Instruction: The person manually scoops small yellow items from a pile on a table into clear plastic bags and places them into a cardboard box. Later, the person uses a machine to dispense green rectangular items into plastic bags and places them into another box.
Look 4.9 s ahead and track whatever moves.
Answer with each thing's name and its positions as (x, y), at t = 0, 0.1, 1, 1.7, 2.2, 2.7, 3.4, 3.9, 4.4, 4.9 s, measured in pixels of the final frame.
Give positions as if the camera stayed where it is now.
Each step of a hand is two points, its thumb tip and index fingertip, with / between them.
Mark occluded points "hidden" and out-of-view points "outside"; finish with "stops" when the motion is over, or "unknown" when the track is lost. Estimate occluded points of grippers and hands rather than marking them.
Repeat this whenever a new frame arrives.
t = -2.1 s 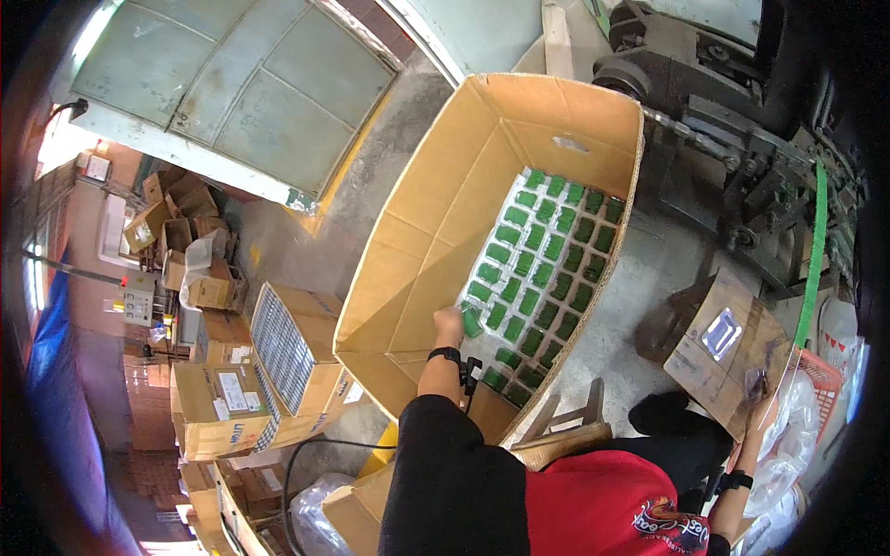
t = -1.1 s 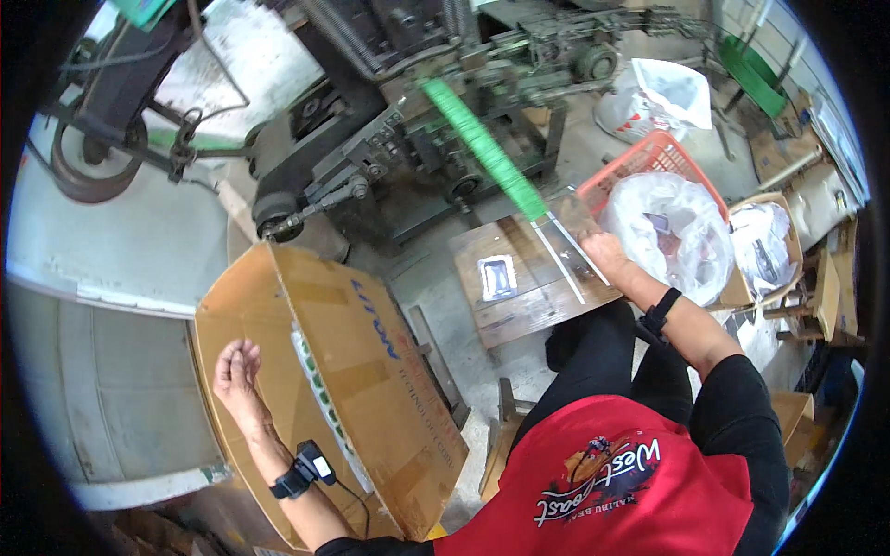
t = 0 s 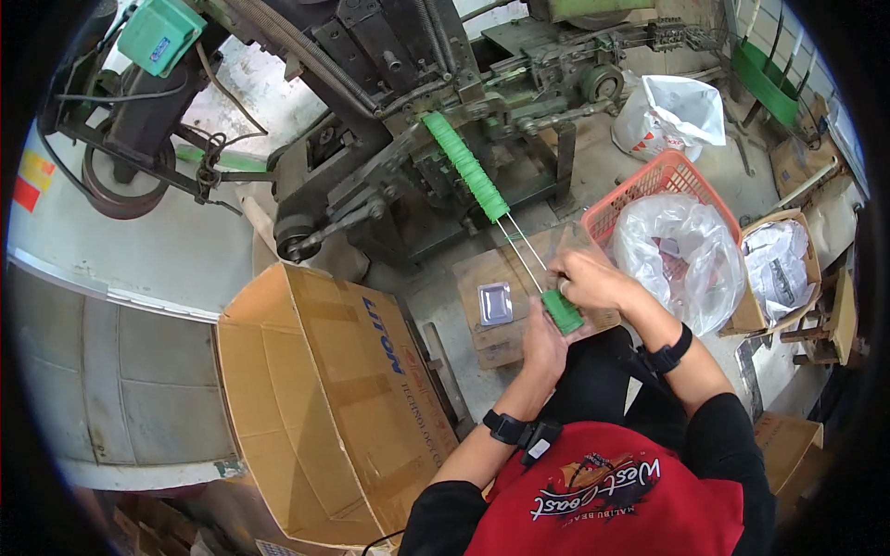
clear plastic pack of green clips: (562, 311) (559, 311) (266, 390) (400, 477) (391, 490) hidden hidden hidden hidden hidden
newspaper sheet: (776, 267) (776, 267) (776, 267) (776, 267) (776, 267) (776, 267) (776, 267) (774, 293) (794, 312) (733, 358)
left hand: (534, 296)/(559, 289) (530, 293)/(555, 289) (242, 383)/(253, 374) (392, 483)/(391, 478) (394, 490)/(394, 489) (355, 461)/(355, 461) (262, 409)/(260, 403) (282, 401)/(280, 392) (568, 434)/(573, 428) (660, 413)/(684, 386)
right hand: (571, 281)/(556, 275) (573, 291)/(558, 283) (630, 334)/(626, 325) (646, 346)/(642, 338) (640, 347)/(634, 340) (591, 397)/(593, 390) (679, 393)/(680, 381) (738, 333)/(742, 334) (747, 339)/(754, 329) (706, 432)/(718, 424)

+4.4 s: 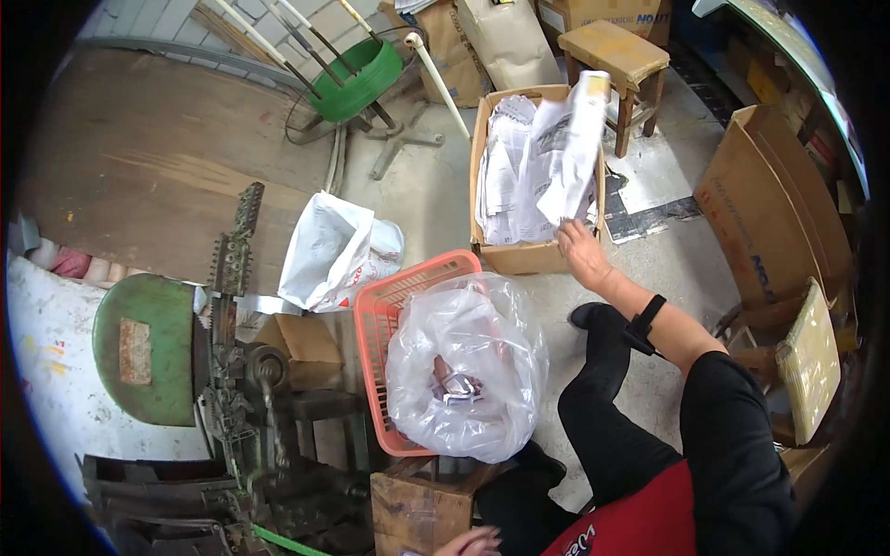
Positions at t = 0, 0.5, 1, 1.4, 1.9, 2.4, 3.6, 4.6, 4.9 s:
newspaper sheet: (567, 156) (503, 368) (455, 555) outside hidden outside outside outside outside
left hand: (483, 546)/(489, 534) (527, 461)/(485, 448) outside unknown
right hand: (568, 246)/(560, 232) (575, 430)/(568, 420) (554, 546)/outside outside outside outside (566, 263)/(562, 262) (531, 349)/(533, 339) (432, 412)/(425, 405)

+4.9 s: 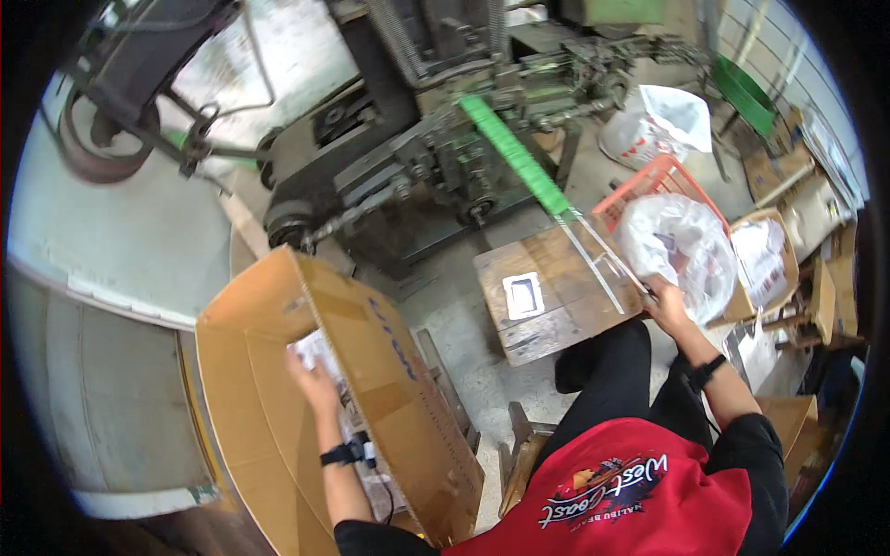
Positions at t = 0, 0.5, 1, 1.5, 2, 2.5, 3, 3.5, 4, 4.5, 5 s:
clear plastic pack of green clips: hidden hidden hidden (601, 335) (616, 311) (621, 298) (624, 296) (632, 381) (303, 377) (370, 311) (368, 313)
left hand: (313, 361)/(292, 348) (521, 338)/(517, 317) (605, 354)/(605, 356) (590, 326)/(580, 316) (582, 309)/(602, 301) (575, 287)/(600, 282) (589, 277)/(607, 274) (602, 345)/(600, 352) (296, 364)/(301, 364) (369, 315)/(362, 308) (333, 332)/(325, 324)
right hand: (643, 292)/(641, 282) (612, 279)/(611, 275) (584, 286)/(586, 280) (595, 335)/(596, 329) (587, 223)/(559, 185) (604, 241)/(586, 229) (628, 282)/(615, 270) (544, 304)/(548, 293) (600, 271)/(598, 263) (614, 270)/(610, 263) (613, 284)/(607, 278)

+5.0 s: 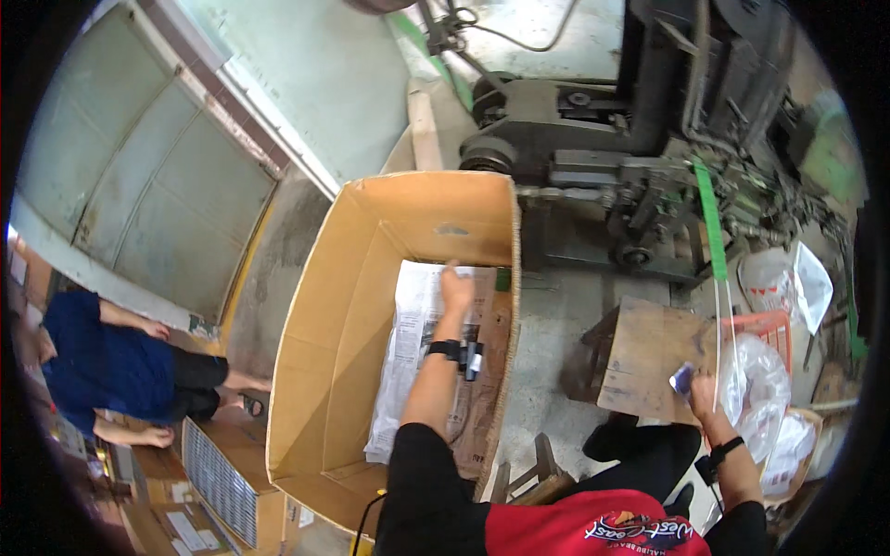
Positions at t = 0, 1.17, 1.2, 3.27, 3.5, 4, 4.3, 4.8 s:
clear plastic pack of green clips: hidden (737, 344) (731, 340) (660, 353) (476, 264) (470, 290) (490, 278) hidden
left hand: (461, 275)/(456, 263) (742, 327)/(736, 314) (735, 324)/(732, 315) (675, 321)/(673, 336) (467, 232)/(477, 242) (462, 282)/(460, 279) (481, 285)/(477, 272) (429, 217)/(430, 205)
right hand: (696, 391)/(696, 383) (746, 350)/(740, 350) (740, 352)/(732, 352) (718, 390)/(722, 378) (698, 382)/(700, 375) (708, 381)/(708, 376) (707, 386)/(708, 378) (687, 389)/(689, 388)

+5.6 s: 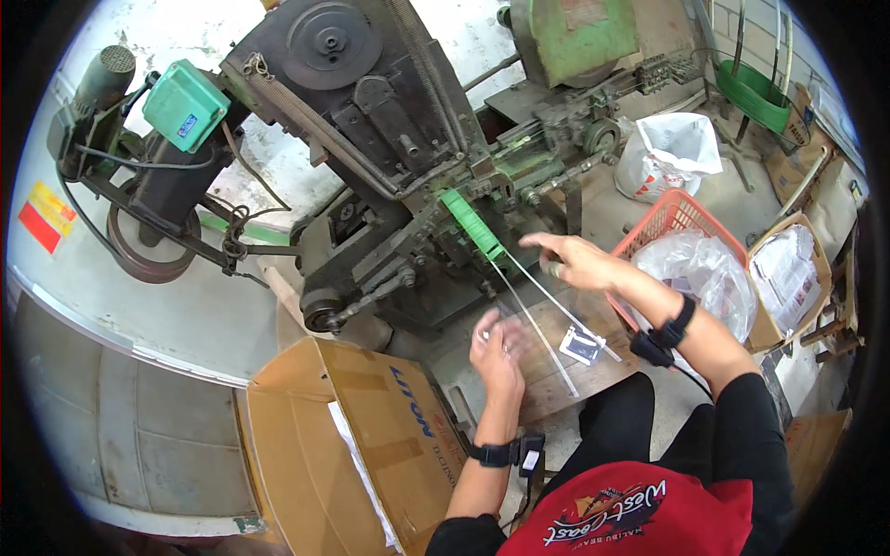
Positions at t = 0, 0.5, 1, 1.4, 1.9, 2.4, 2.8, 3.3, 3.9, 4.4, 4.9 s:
clear plastic pack of green clips: (509, 338) (569, 377) (587, 366) (578, 362) (576, 374) (569, 422) (365, 410) (354, 414) (382, 386) hidden hidden
left hand: (498, 325)/(500, 317) (539, 365)/(564, 356) (564, 361)/(591, 352) (557, 359)/(580, 347) (555, 351)/(579, 344) (561, 389)/(580, 400) (339, 386)/(361, 387) (339, 404)/(348, 413) (376, 400)/(367, 394) (302, 429)/(303, 421) (491, 416)/(497, 394)
right hand: (552, 268)/(527, 245) (528, 270)/(522, 275) (571, 325)/(557, 321) (580, 345)/(565, 337) (584, 367)/(581, 352) (617, 356)/(615, 334) (603, 341)/(603, 331) (618, 325)/(614, 313) (615, 329)/(614, 320) (603, 344)/(602, 335) (603, 332)/(605, 327)

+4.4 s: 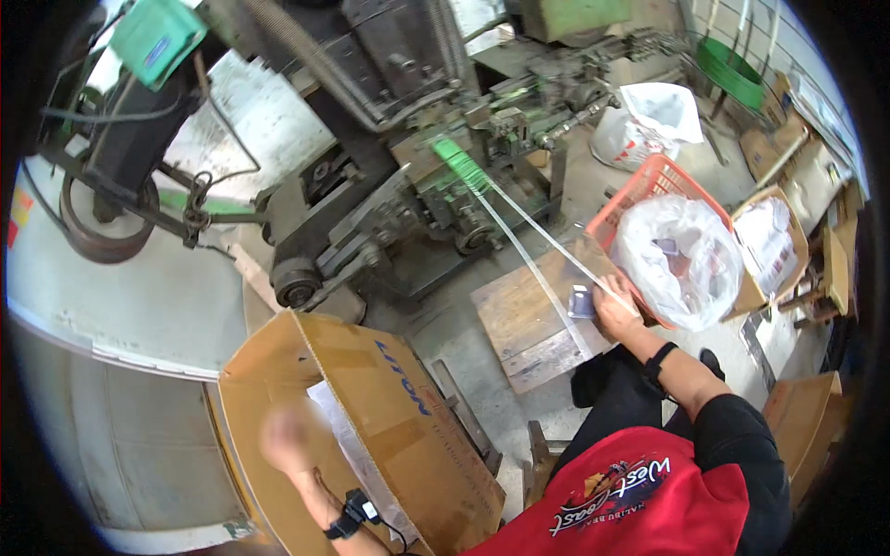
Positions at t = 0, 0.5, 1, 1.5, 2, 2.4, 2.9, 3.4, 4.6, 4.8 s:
clear plastic pack of green clips: hidden hidden (542, 272) (500, 378) (519, 377) (557, 373) (604, 340) (594, 324) (321, 404) (311, 400)
left hand: (286, 420)/(287, 410) (529, 379)/(527, 354) (532, 254)/(523, 240) (468, 371)/(495, 360) (493, 365)/(520, 358) (528, 359)/(555, 356) (571, 327)/(599, 322) (564, 298)/(587, 296) (294, 388)/(310, 380) (295, 390)/(299, 387)
right hand: (602, 304)/(600, 295) (604, 291)/(605, 286) (582, 229)/(570, 223) (493, 169)/(456, 143) (494, 167)/(462, 145) (508, 186)/(489, 187) (536, 227)/(524, 224) (606, 306)/(597, 294) (604, 280)/(597, 270) (617, 273)/(610, 260)

